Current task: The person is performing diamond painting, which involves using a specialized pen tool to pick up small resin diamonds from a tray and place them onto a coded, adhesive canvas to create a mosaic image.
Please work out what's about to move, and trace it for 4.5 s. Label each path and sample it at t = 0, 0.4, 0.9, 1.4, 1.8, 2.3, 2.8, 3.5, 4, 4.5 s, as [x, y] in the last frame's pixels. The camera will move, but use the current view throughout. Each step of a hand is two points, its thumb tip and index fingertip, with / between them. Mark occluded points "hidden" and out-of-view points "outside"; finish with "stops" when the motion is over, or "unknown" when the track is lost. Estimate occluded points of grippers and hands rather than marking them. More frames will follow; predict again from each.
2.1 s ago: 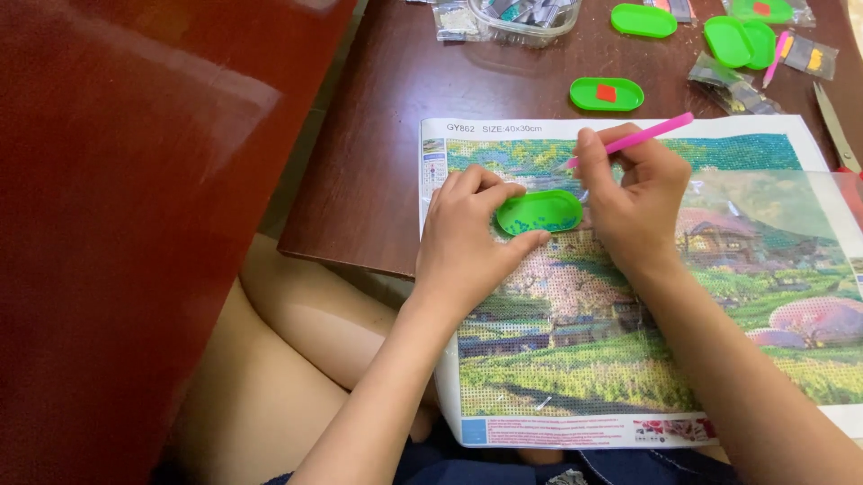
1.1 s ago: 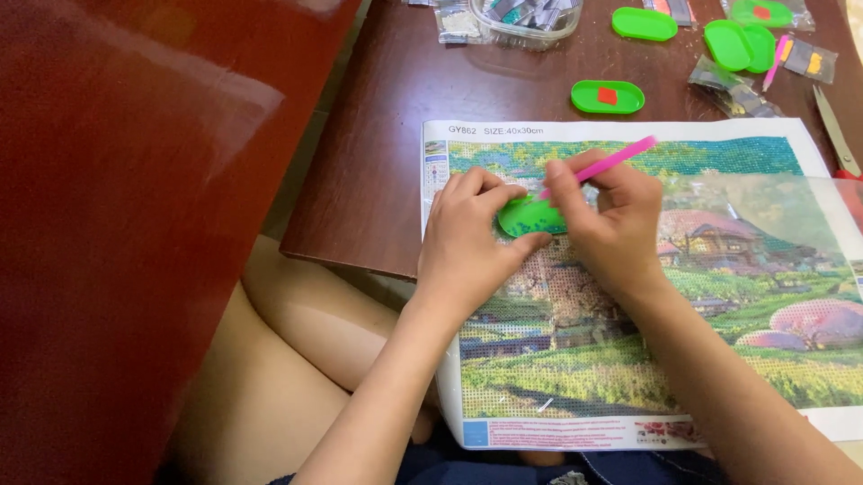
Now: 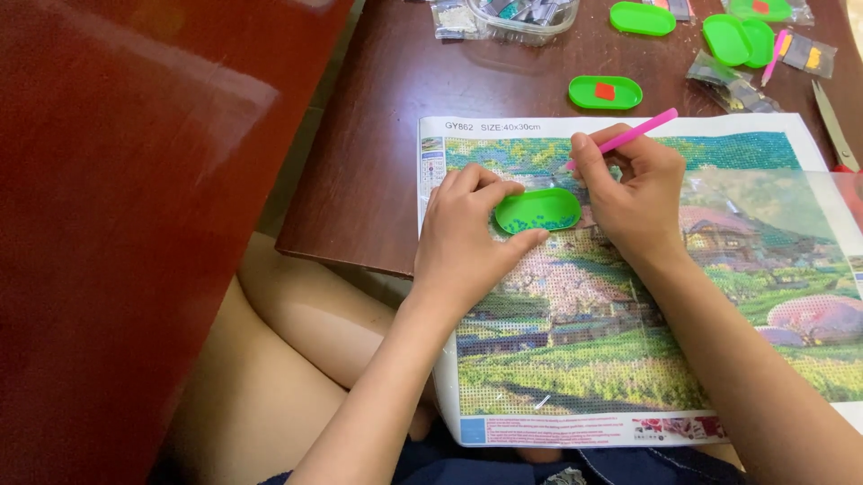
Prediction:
pink diamond painting pen: [620, 139] [618, 140] [607, 183] [586, 192] [638, 138] [626, 140] [625, 141] [661, 212] [627, 232] [654, 224]
diamond painting canvas: [646, 273] [646, 273] [646, 273] [646, 273] [646, 273] [646, 273] [646, 273] [653, 267] [664, 271] [664, 267]
right hand: [579, 134]/[573, 152] [575, 139]/[572, 153] [560, 175]/[555, 196] [539, 186]/[537, 201] [594, 129]/[585, 150] [584, 133]/[577, 151] [584, 136]/[574, 155] [621, 184]/[608, 174] [599, 181]/[600, 220] [621, 175]/[611, 223]

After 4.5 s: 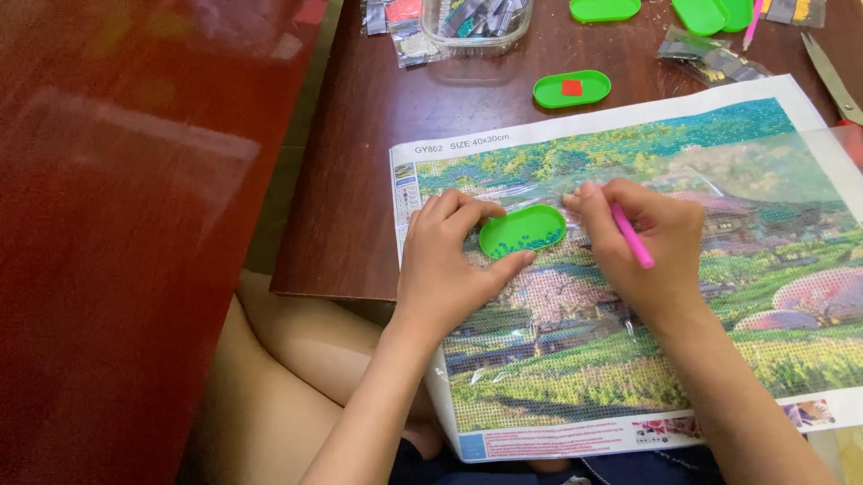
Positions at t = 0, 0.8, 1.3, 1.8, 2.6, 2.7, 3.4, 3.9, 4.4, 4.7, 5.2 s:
pink diamond painting pen: [624, 226] [649, 221] [648, 221] [641, 224] [595, 232] [596, 235] [603, 210] [566, 197] [569, 195] [575, 194] [535, 131]
green tray with blue diamonds: [522, 232] [525, 234] [525, 233] [526, 239] [487, 244] [485, 245] [489, 231] stops
diamond painting canvas: [639, 269] [643, 269] [643, 270] [640, 273] [637, 269] [638, 269] [629, 265] [619, 267] stops
left hand: [527, 258]/[502, 217] [528, 257]/[502, 221] [528, 257]/[502, 222] [528, 264]/[505, 225] [489, 270]/[469, 230] [486, 272]/[467, 228] [493, 258]/[470, 217] stops
right hand: [583, 182]/[581, 231] [603, 186]/[588, 213] [604, 187]/[586, 211] [601, 194]/[593, 209] [562, 210]/[552, 198] [558, 208]/[555, 207] [565, 185]/[553, 184] [528, 188]/[516, 209] [536, 182]/[529, 209] [541, 181]/[529, 209] [501, 126]/[494, 157]

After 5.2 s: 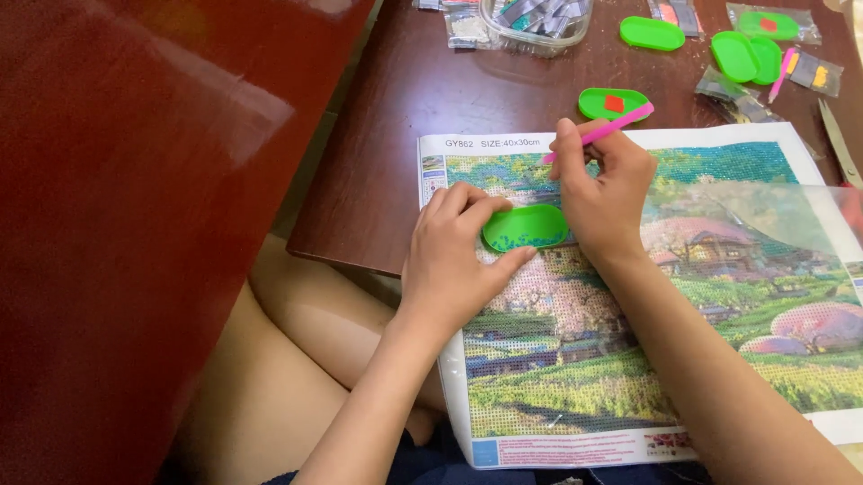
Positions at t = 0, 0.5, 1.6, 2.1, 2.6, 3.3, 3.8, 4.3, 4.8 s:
pink diamond painting pen: [599, 132] [587, 134] [549, 196] [552, 190] [603, 243] [629, 207] [622, 205] [601, 213] [614, 205]
right hand: [564, 121]/[549, 151] [555, 123]/[542, 154] [526, 181]/[512, 171] [525, 171]/[517, 162] [569, 216]/[568, 222] [592, 183]/[565, 182] [576, 191]/[571, 216] [552, 203]/[554, 222] [558, 195]/[557, 215]

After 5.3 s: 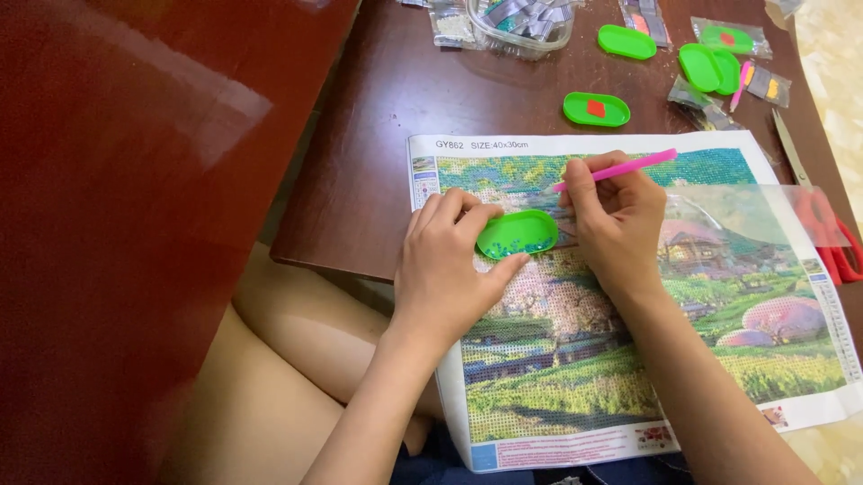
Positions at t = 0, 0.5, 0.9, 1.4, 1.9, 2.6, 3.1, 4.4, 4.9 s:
pink diamond painting pen: [614, 171] [601, 171] [597, 169] [597, 171] [597, 172] [604, 171] [594, 175] [598, 223] [635, 213]
green tray with blue diamonds: [516, 234] [517, 234] [516, 233] [517, 234] [517, 233] [515, 232] [517, 234] [525, 237] [554, 215]
right hand: [572, 161]/[564, 181] [562, 165]/[557, 180] [555, 162]/[553, 179] [554, 166]/[550, 180] [554, 167]/[551, 180] [565, 162]/[560, 177] [555, 169]/[554, 186] [534, 261]/[544, 206] [563, 242]/[589, 196]

